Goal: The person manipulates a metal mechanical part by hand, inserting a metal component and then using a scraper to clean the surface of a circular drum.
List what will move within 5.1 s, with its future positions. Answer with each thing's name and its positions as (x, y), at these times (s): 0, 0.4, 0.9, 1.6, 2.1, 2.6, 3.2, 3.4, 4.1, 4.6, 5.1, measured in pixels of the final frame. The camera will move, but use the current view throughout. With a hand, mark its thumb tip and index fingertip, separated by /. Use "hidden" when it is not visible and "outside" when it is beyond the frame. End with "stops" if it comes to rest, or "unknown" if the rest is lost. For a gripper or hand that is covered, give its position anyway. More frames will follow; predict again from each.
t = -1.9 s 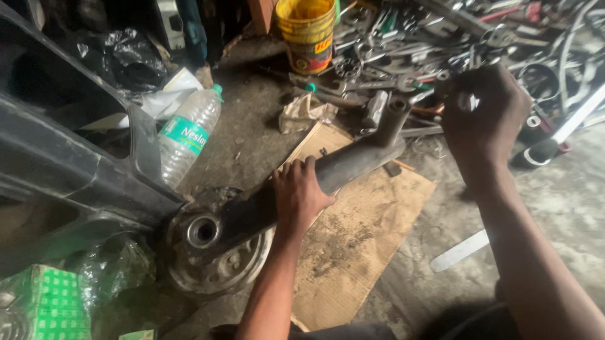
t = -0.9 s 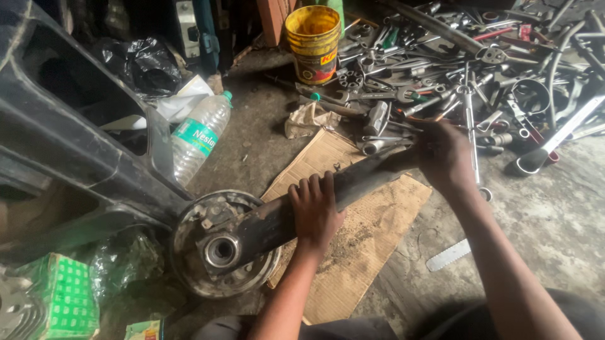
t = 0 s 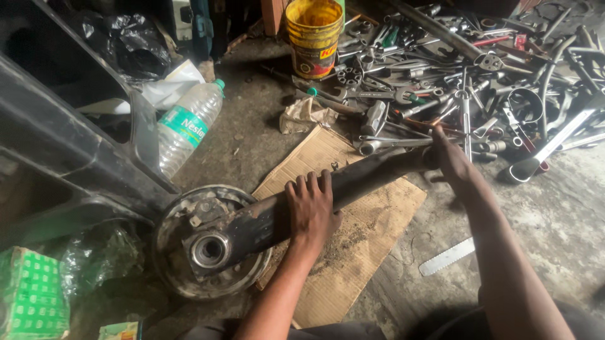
dark metal suspension arm with round brake drum: (282, 215) (278, 217) (275, 218) (290, 215) (287, 213) (288, 217) (295, 213) (289, 212) (294, 203) (288, 208) (293, 209)
flat steel scraper blade: (450, 255) (446, 258) (434, 216) (410, 139) (401, 136) (402, 143) (409, 138) (411, 137) (407, 139) (408, 135) (402, 143)
left hand: (341, 216)/(323, 169) (338, 218)/(321, 169) (348, 212)/(321, 171) (389, 141)/(381, 138) (386, 140)/(376, 142) (381, 144)/(375, 148) (375, 158)/(368, 159) (382, 151)/(378, 153) (360, 156)/(362, 152) (367, 149)/(362, 156) (363, 160)/(358, 169)
right hand: (443, 130)/(423, 145) (434, 237)/(433, 233) (451, 206)/(449, 204) (410, 156)/(404, 137) (410, 156)/(400, 135) (418, 152)/(411, 144) (422, 144)/(415, 128) (423, 145)/(412, 121) (413, 145)/(407, 132) (428, 137)/(417, 129) (416, 148)/(408, 133)

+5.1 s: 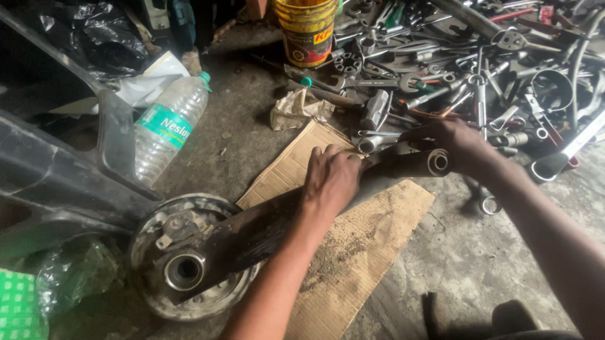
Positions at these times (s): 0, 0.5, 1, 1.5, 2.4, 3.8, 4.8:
dark metal suspension arm with round brake drum: (272, 221) (272, 220) (266, 218) (271, 221) (263, 237) (264, 227) (262, 226)
flat steel scraper blade: (393, 151) (397, 150) (384, 147) (390, 151) (452, 128) (486, 164) (504, 151)
left hand: (350, 165)/(345, 175) (360, 168)/(353, 179) (348, 163)/(343, 170) (351, 172)/(346, 178) (411, 173)/(407, 173) (333, 223)/(296, 180) (331, 221)/(295, 183)
right hand: (411, 153)/(402, 134) (416, 149)/(405, 134) (403, 152)/(394, 132) (410, 153)/(397, 136) (414, 151)/(410, 150) (459, 169)/(456, 173) (478, 154)/(473, 146)

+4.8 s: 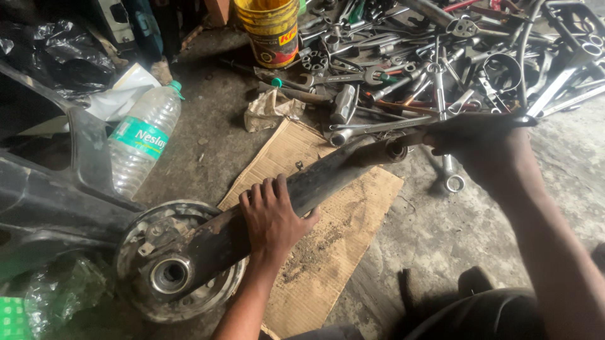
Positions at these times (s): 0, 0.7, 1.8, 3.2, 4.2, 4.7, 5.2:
dark metal suspension arm with round brake drum: (250, 221) (251, 221) (254, 219) (253, 218) (252, 219) (260, 219) (274, 215)
flat steel scraper blade: (458, 130) (386, 102) (448, 118) (454, 127) (439, 128) (430, 128) (431, 114)
left hand: (315, 211)/(278, 178) (316, 209)/(279, 176) (320, 207)/(281, 173) (319, 207)/(279, 171) (322, 204)/(285, 169) (433, 132)/(433, 132) (422, 119)/(426, 121)
right hand: (437, 135)/(433, 128) (391, 122)/(392, 120) (419, 135)/(419, 155) (562, 77)/(506, 119) (546, 87)/(483, 129) (524, 78)/(468, 124) (495, 57)/(463, 101)

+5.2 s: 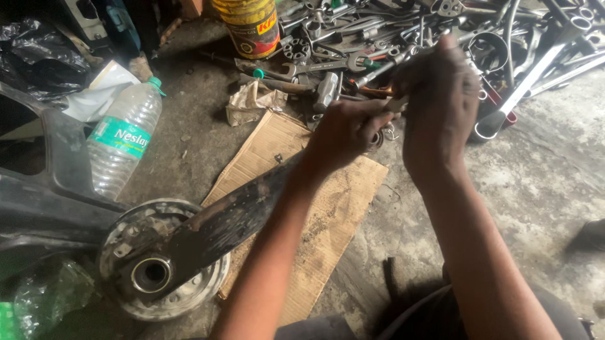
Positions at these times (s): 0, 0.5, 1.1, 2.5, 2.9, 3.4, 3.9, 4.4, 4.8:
flat steel scraper blade: (397, 104) (399, 104) (403, 105) (407, 104) (393, 111) (382, 104) (391, 113) (411, 108) (439, 124)
left hand: (390, 110)/(397, 111) (393, 117)/(382, 125) (401, 117)/(406, 116) (402, 111)/(406, 114) (390, 122)/(396, 113) (383, 123)/(387, 117) (389, 133)/(382, 119) (407, 118)/(389, 118) (425, 141)/(413, 128)
right hand: (451, 43)/(423, 91) (464, 43)/(433, 91) (463, 39)/(453, 63) (469, 38)/(448, 83) (435, 48)/(423, 106) (427, 56)/(394, 103) (409, 58)/(392, 106) (471, 32)/(450, 80) (533, 42)/(507, 53)

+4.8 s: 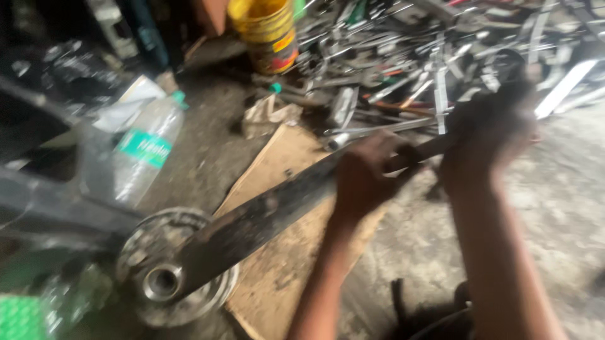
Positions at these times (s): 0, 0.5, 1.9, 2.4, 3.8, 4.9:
flat steel scraper blade: (437, 146) (415, 135) (388, 135) (379, 138) (407, 140) (392, 147)
left hand: (422, 162)/(411, 150) (396, 157)/(406, 152) (387, 160)/(388, 143) (386, 159)/(389, 141) (401, 137)/(404, 140) (391, 161)/(394, 136)
right hand: (529, 70)/(503, 80) (481, 95)/(446, 134) (447, 100)/(451, 147) (441, 76)/(416, 133) (450, 94)/(440, 136) (419, 108)/(410, 137)

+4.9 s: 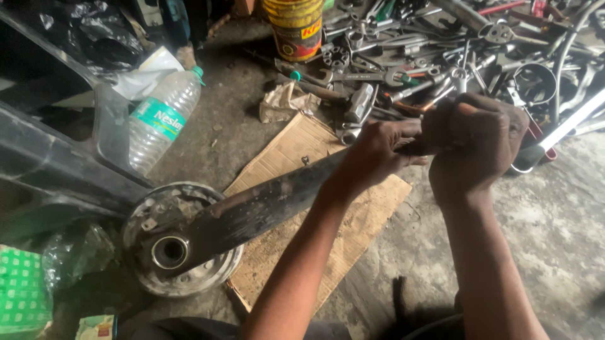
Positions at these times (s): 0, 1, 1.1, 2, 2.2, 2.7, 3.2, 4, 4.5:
flat steel scraper blade: (431, 144) (438, 129) (438, 127) (429, 133) (447, 140) (441, 139) (448, 144) (459, 150) (445, 140)
left hand: (424, 158)/(429, 134) (430, 139)/(421, 135) (423, 141)/(424, 124) (425, 155)/(411, 147) (430, 161)/(430, 139) (449, 145)/(438, 158) (400, 177)/(382, 140) (366, 193)/(366, 201) (307, 214)/(312, 160)
right hand: (474, 104)/(457, 134) (523, 83)/(487, 99) (521, 87)/(487, 105) (515, 89)/(476, 133) (511, 94)/(475, 118) (525, 83)/(496, 120) (571, 95)/(532, 119) (538, 86)/(526, 101) (539, 101)/(497, 127)

